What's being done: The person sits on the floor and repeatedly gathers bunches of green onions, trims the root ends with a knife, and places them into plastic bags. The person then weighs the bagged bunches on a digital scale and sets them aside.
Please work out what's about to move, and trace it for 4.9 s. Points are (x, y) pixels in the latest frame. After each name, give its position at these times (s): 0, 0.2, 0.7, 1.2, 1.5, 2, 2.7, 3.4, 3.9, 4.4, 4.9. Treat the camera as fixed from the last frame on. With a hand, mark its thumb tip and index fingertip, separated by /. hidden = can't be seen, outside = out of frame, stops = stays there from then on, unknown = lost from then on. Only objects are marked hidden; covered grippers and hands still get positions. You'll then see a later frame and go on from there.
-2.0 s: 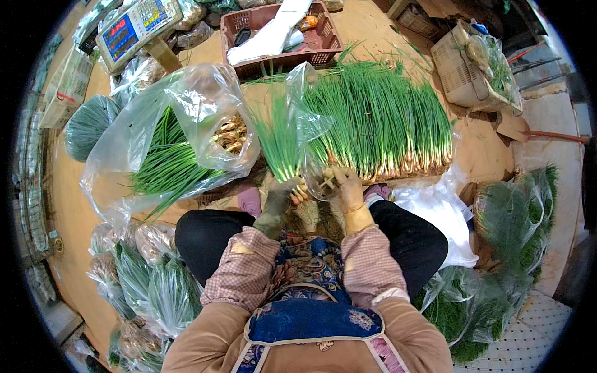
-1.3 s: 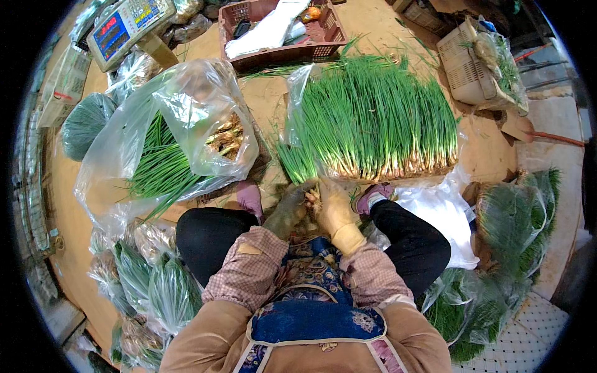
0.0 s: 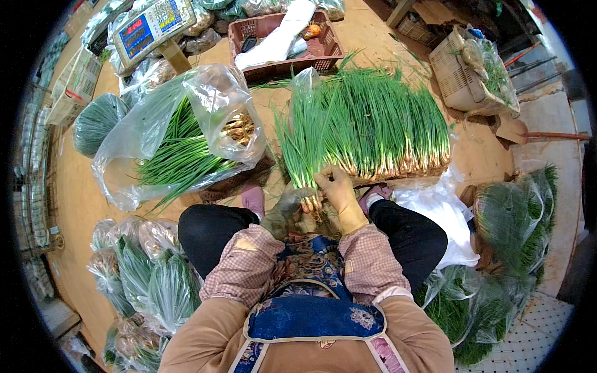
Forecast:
bunch of green onions: (302, 154) (303, 156) (299, 152) (295, 156) (295, 152) (287, 151) (293, 152) (308, 158) (301, 158) (302, 155) (291, 156)
left hand: (312, 191)/(317, 191) (311, 191)/(317, 187) (309, 188)/(316, 193) (308, 183)/(320, 185) (303, 185)/(315, 190) (304, 179)/(308, 177) (306, 179)/(313, 178) (323, 189)/(317, 180) (317, 201)/(313, 184) (326, 186)/(323, 179) (309, 194)/(314, 200)
right hand: (317, 175)/(324, 176) (316, 177)/(320, 179) (320, 173)/(326, 169) (354, 179)/(346, 180) (322, 184)/(329, 186) (329, 182)/(330, 182) (371, 160)/(367, 160) (328, 181)/(328, 181) (315, 181)/(319, 170) (324, 175)/(326, 181) (314, 208)/(316, 195)

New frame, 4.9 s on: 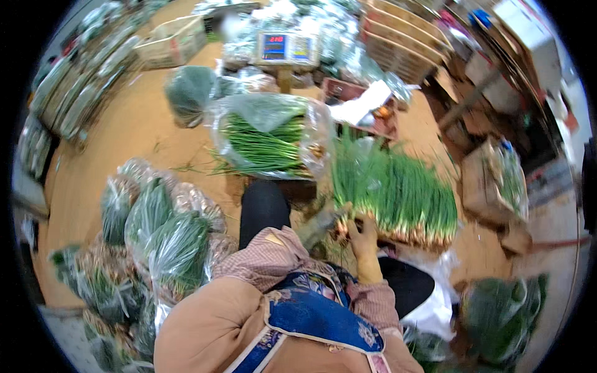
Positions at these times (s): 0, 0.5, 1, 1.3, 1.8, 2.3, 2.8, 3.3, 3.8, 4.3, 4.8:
bunch of green onions: (348, 182) (348, 188) (349, 184) (351, 182) (330, 109) (273, 148) (285, 145) (285, 145) hidden hidden hidden
left hand: (348, 212)/(348, 220) (345, 212)/(350, 223) (346, 212)/(350, 218) (353, 213)/(353, 208) (258, 131)/(255, 125) (225, 109)/(212, 95) (268, 112)/(270, 105) (346, 226)/(347, 225) (355, 229)/(355, 224) (348, 227)/(349, 225) (365, 207)/(363, 215)
right hand: (350, 221)/(353, 215) (342, 230)/(344, 222) (356, 223)/(357, 219) (364, 232)/(376, 214) (293, 146)/(296, 143) (299, 155)/(301, 129) (385, 188)/(389, 182) (363, 218)/(372, 218) (351, 218)/(362, 220) (363, 216)/(374, 218) (378, 223)/(370, 220)

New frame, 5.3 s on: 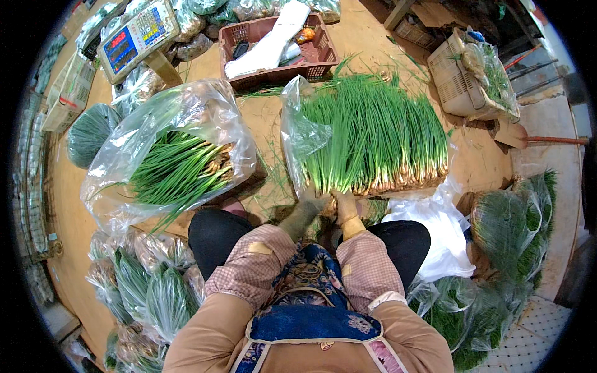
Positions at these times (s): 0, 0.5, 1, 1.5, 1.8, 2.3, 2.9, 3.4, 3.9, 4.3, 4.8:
thick bunch of green onions: (336, 160) (338, 165) (343, 164) (329, 159) (329, 163) (340, 162) (330, 174) (337, 183) (330, 183) (324, 180) (322, 188)
left hand: (327, 193)/(317, 177) (336, 197)/(332, 180) (301, 191)/(296, 186) (312, 177)/(308, 171) (308, 178)/(303, 173) (270, 185)/(282, 183) (326, 232)/(324, 199) (310, 201)/(297, 185) (274, 185)/(268, 179) (250, 183)/(244, 180) (325, 180)/(328, 166)
right hand: (334, 189)/(334, 188) (340, 187)/(330, 185) (360, 187)/(344, 182) (345, 176)/(331, 172) (348, 182)/(330, 178) (362, 190)/(348, 186) (337, 219)/(324, 200) (347, 238)/(331, 208) (334, 218)/(320, 210) (325, 216)/(316, 206) (322, 221)/(312, 213)

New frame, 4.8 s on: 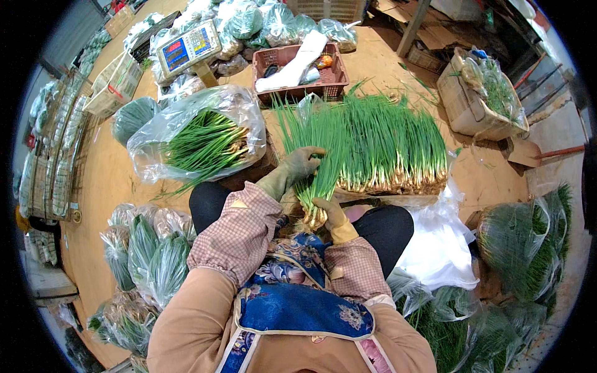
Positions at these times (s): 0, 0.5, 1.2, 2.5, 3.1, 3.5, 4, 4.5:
thick bunch of green onions: (316, 170) (316, 170) (317, 168) (335, 160) (349, 155) (344, 152) (338, 151) (349, 151)
left hand: (318, 161)/(323, 153) (322, 169)/(315, 167) (323, 167)/(315, 165) (312, 182)/(300, 160) (324, 195)/(319, 176) (320, 159)/(314, 162) (323, 146)/(318, 146) (314, 197)/(316, 186)
right hand: (315, 200)/(308, 193) (313, 210)/(306, 199) (313, 199)/(308, 196) (329, 189)/(321, 186) (338, 186)/(328, 186) (337, 188)/(327, 192) (329, 191)/(322, 200) (345, 189)/(329, 185)

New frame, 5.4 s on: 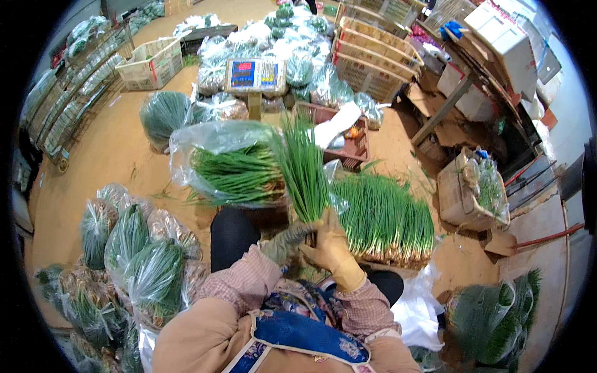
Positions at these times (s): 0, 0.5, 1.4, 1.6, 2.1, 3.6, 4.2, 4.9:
thick bunch of green onions: (305, 179) (285, 197) (290, 197) (332, 194) (339, 161) (242, 168) (242, 168) hidden
left hand: (317, 227)/(333, 215) (282, 224)/(304, 218) (282, 237)/(301, 232) (317, 240)/(319, 214) (273, 189)/(278, 191) (181, 152)/(157, 137) (264, 201)/(266, 189) (305, 248)/(310, 239)
right hand: (306, 246)/(321, 210) (309, 232)/(308, 229) (350, 197)/(357, 192) (308, 235)/(320, 218) (326, 184)/(317, 179) (292, 174)/(309, 152) (326, 238)/(330, 238) (347, 239)/(353, 238)

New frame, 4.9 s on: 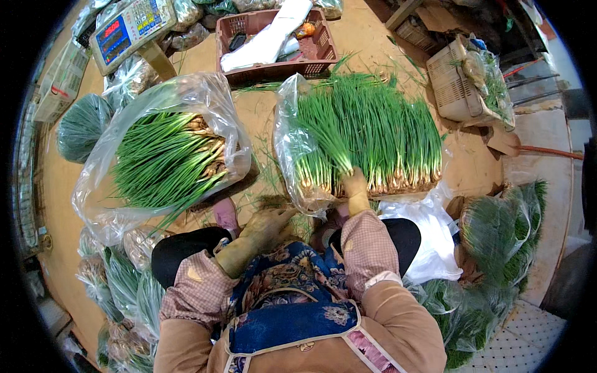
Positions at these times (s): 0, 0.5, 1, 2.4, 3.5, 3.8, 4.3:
small bunch of green onions: (331, 143) (303, 154) (278, 184) (277, 189) (285, 194) (285, 195) (274, 194)
left hand: (290, 228)/(293, 209) (299, 219)/(302, 201) (279, 227)/(291, 214) (283, 229)/(289, 215) (285, 230)/(283, 215) (285, 236)/(279, 219) (285, 233)/(275, 215)
right hand: (341, 174)/(348, 169) (310, 190)/(298, 194) (285, 207)/(298, 205) (292, 258)/(287, 247) (323, 234)/(317, 229) (326, 218)/(325, 203) (295, 219)/(300, 210)

